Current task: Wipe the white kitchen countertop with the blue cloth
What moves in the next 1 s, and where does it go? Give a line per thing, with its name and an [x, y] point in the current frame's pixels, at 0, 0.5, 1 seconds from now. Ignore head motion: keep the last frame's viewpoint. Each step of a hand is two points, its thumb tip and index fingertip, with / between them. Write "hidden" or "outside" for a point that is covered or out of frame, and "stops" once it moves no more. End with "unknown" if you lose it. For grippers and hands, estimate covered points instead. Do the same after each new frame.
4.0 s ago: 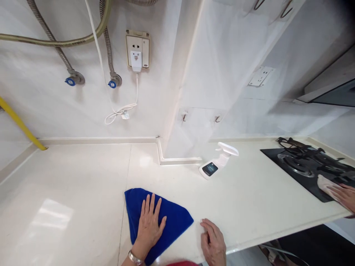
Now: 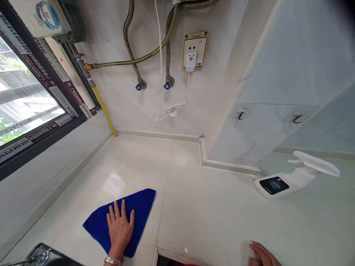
blue cloth: [121, 220] [149, 228] [161, 199]
left hand: [131, 211]/[122, 202] [159, 223]/[154, 205] [169, 193]/[164, 180]

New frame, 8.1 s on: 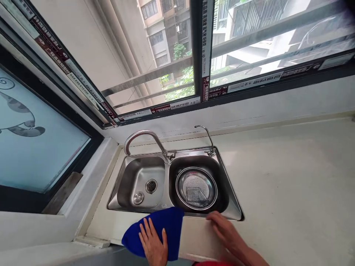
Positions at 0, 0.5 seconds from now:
blue cloth: [155, 233] [168, 237]
left hand: [160, 230]/[148, 219] [177, 242]/[168, 227]
right hand: [216, 227]/[208, 223] [189, 223]/[184, 218]

